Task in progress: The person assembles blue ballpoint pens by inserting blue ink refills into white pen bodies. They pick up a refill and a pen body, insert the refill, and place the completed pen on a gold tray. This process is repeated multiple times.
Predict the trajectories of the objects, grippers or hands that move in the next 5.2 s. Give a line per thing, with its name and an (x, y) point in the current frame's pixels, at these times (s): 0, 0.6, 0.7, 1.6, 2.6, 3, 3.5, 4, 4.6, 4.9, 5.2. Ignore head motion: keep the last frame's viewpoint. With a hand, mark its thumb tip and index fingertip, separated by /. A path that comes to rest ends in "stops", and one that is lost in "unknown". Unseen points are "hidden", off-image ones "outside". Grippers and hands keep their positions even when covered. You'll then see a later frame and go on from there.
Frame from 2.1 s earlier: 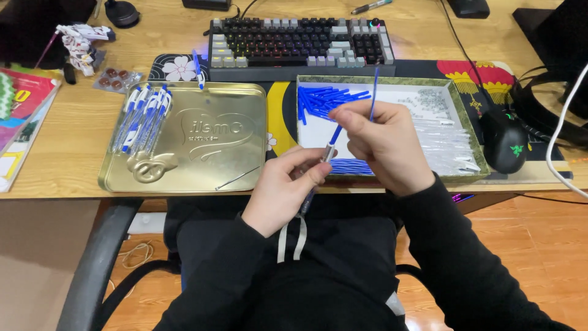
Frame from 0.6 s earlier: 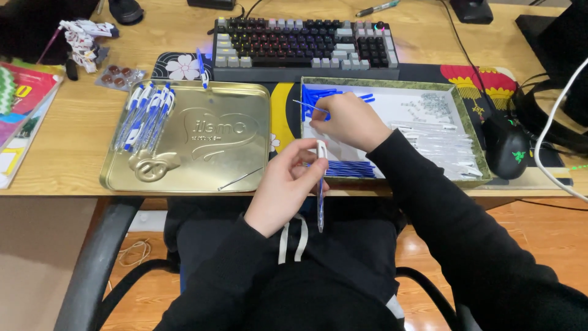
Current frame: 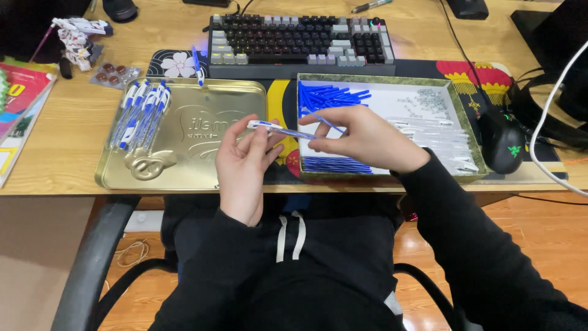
blue ink refill: (333, 126) (375, 43) (408, 24) (511, 55) (490, 114) (410, 80) (465, 80) (440, 93) (335, 127) (367, 113) (338, 135)
clear pen barrel with white clip: (290, 132) (336, 59) (355, 42) (466, 55) (436, 132) hidden hidden hidden hidden hidden hidden
blue ink refill: (292, 133) (314, 119) (318, 117) (307, 100) (308, 101) (343, 128) (348, 126) (346, 123) (311, 126) (353, 123) (330, 149)
left hand: (263, 128)/(255, 116) (304, 146)/(315, 141) (307, 148)/(317, 143) (297, 141)/(305, 138) (297, 142)/(305, 141) (320, 157)/(326, 155) (320, 157)/(328, 155) (319, 154)/(327, 154) (320, 154)/(330, 155) (319, 156)/(333, 157) (321, 156)/(335, 158)
right hand: (313, 145)/(300, 124) (336, 58)/(324, 59) (367, 24)/(353, 27) (459, 66)/(466, 61) (465, 131)/(463, 135) (379, 88)/(368, 89) (442, 93)/(448, 108) (426, 110)/(432, 111) (313, 137)/(302, 131) (347, 125)/(342, 114) (339, 148)/(339, 145)

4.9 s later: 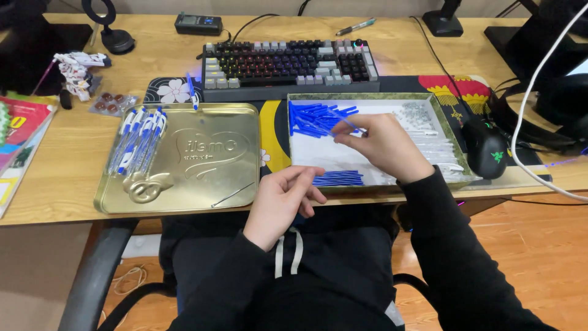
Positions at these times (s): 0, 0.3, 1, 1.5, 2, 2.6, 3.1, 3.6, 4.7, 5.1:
blue ink refill: (354, 126) (329, 148) (339, 128) (341, 126) (334, 131) (331, 130) (334, 117) (343, 111) (327, 120) (319, 135)
blue ink refill: (342, 136) (322, 162) hidden hidden hidden hidden hidden hidden hidden hidden
clear pen barrel with white clip: (192, 92) (192, 92) (192, 92) (192, 92) (192, 92) (192, 92) (192, 92) (195, 84) (306, 148) (306, 153)
blue and white ballpoint pen: (153, 143) (153, 143) (153, 143) (153, 143) (153, 143) (157, 130) (168, 141) stops
left hand: (310, 169)/(324, 170) (312, 169)/(326, 170) (294, 159)/(308, 160) (294, 160)/(307, 163) (234, 138)/(245, 134) (195, 147)/(176, 135) (215, 101)/(209, 86) (222, 110)/(214, 88) (272, 104)/(277, 99) (293, 134)/(301, 121)
right hand: (336, 138)/(331, 128) (330, 160)/(330, 157) (330, 132)/(326, 143) (338, 115)/(320, 132) (328, 124)/(316, 136) (326, 120)/(315, 135) (329, 111)/(317, 123) (340, 102)/(323, 117) (314, 110)/(297, 122) (307, 127)/(294, 137)

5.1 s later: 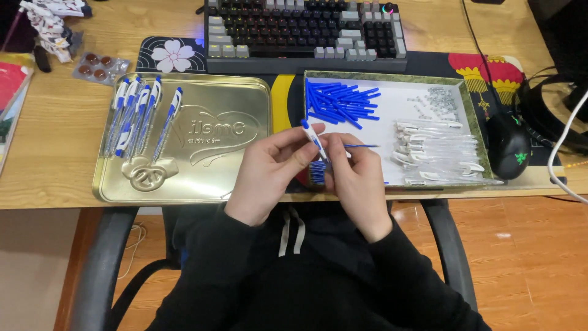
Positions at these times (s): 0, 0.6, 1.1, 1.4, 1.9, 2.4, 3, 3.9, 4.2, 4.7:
blue ink refill: (345, 145) (338, 165) (329, 158) (339, 150) (365, 153) (400, 147) (400, 85) (334, 93) (329, 96) (335, 95)
clear pen barrel with white clip: (323, 154) (304, 146) (299, 145) (305, 159) (316, 163) (328, 180) (316, 180) (315, 179) (316, 179) (306, 169)
blue pen plunger: (305, 124) (274, 124) (268, 127) (295, 127) (331, 139) (355, 156) (370, 112) hidden hidden hidden
blue ink refill: hidden hidden hidden hidden hidden hidden (314, 201) (311, 199) (312, 198) (307, 185)
left hand: (317, 148)/(324, 128) (298, 132)/(295, 125) (293, 135)/(287, 125) (311, 154)/(303, 138) (335, 165)/(322, 154) (347, 187)/(339, 174) (330, 170)/(328, 158) (326, 171)/(323, 158) (327, 171)/(324, 159) (309, 158)/(305, 130)
right hand: (332, 136)/(314, 144) (326, 152)/(312, 142) (318, 152)/(304, 145) (341, 140)/(313, 153) (340, 150)/(333, 141) (365, 146)/(355, 143) (367, 96)/(370, 90) (325, 101)/(324, 93) (321, 107)/(320, 97) (321, 97)/(318, 92)

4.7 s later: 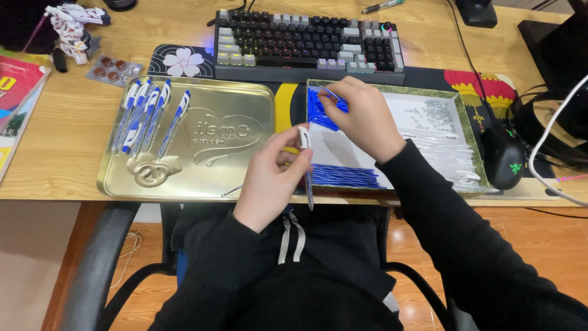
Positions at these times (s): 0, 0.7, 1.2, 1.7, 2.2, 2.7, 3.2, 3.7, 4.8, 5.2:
blue ink refill: (336, 97) (391, 96) (484, 13) (458, 83) (445, 124) (451, 129) (448, 98) (403, 87) (426, 86) (369, 113)
clear pen barrel with white clip: (307, 169) (342, 106) (412, 19) (429, 78) (428, 137) (427, 139) hidden hidden hidden hidden
blue ink refill: (308, 179) (332, 114) (336, 113) (321, 106) (321, 107) (318, 106) (338, 118) (338, 129) (325, 110) (337, 118)
left hand: (310, 153)/(307, 127) (301, 143)/(308, 135) (316, 155)/(326, 155) (307, 149)/(317, 148) (309, 150)/(317, 148) (307, 148)/(315, 147) (318, 157)/(324, 156) (319, 159)/(323, 157) (306, 149)/(316, 150) (328, 166)/(334, 177)
right hand: (323, 99)/(320, 94) (342, 107)/(338, 95) (432, 11)/(458, 40) (425, 85)/(442, 76) (422, 138)/(424, 140) (432, 141)/(427, 139) (421, 100)/(406, 102) (362, 90)/(354, 93) (403, 91)/(399, 102) (335, 122)/(325, 117)

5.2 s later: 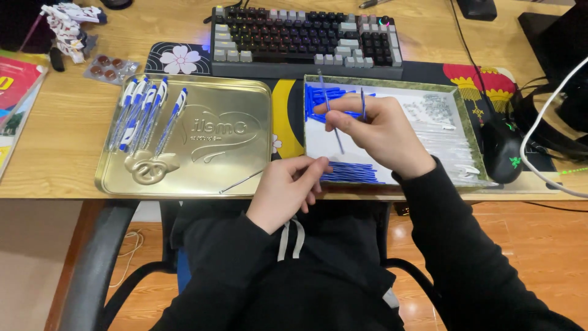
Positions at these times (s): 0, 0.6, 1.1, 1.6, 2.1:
blue ink refill: (363, 106) (339, 142) (337, 148) (343, 140) (349, 131)
blue ink refill: (331, 112) (324, 159) hidden hidden hidden
blue and white ballpoint pen: (172, 120) (172, 120) (172, 120) (173, 118) (203, 114)
left hand: (323, 160)/(329, 172) (321, 159)/(327, 176) (276, 128)/(287, 148) (189, 134)/(167, 113) (205, 119)/(200, 115)
right hand: (328, 116)/(318, 111) (333, 159)/(335, 156) (323, 175)/(327, 162) (327, 154)/(327, 147) (332, 138)/(333, 142)

